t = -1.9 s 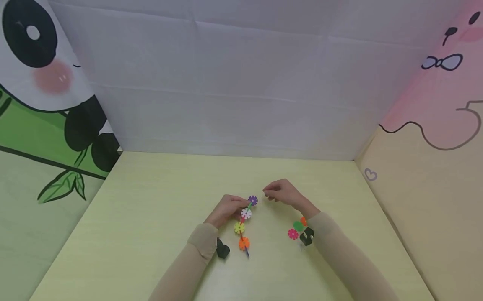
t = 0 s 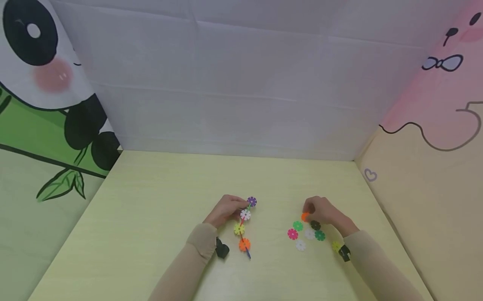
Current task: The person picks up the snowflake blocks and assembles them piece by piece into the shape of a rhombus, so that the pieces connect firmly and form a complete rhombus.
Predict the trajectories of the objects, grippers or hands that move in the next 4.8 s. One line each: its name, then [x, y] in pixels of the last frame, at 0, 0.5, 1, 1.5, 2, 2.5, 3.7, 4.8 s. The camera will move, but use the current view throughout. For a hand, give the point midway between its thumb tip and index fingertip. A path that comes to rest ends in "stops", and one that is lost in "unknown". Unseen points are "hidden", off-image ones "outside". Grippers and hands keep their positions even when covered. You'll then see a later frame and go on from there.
orange snowflake block: [305, 217] [285, 212] [260, 210] [255, 207] [254, 208] [254, 209] [253, 211] [254, 214]
right hand: [298, 215] [278, 210] [255, 210] [251, 209] [248, 210] [248, 210] [246, 211] [252, 215]

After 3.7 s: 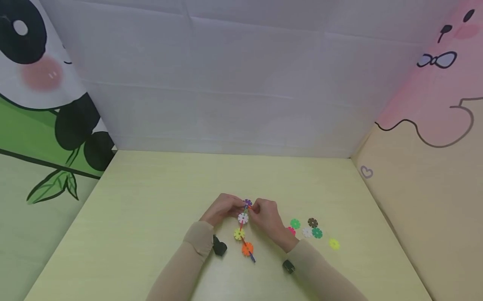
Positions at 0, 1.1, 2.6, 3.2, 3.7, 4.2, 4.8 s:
brown snowflake block: [312, 222] [312, 222] [312, 222] [312, 221] [310, 221] [308, 217] [274, 217]
right hand: [243, 211] [249, 214] [300, 216] [304, 221] [305, 220] [301, 215] [269, 216]

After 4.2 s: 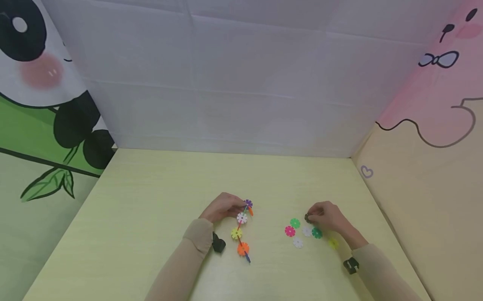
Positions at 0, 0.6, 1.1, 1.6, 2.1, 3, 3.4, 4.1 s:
brown snowflake block: [308, 217] [274, 216] [258, 220] [253, 220] stops
right hand: [301, 215] [269, 216] [253, 219] stops

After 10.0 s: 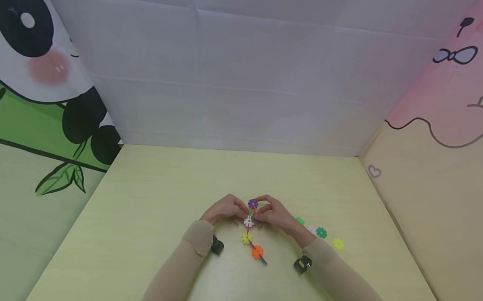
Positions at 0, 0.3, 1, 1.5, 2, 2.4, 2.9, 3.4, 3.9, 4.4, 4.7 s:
left hand: [241, 215] [239, 214] [240, 212] [242, 210] [243, 208] [243, 208] [243, 208] [243, 208] [246, 204] stops

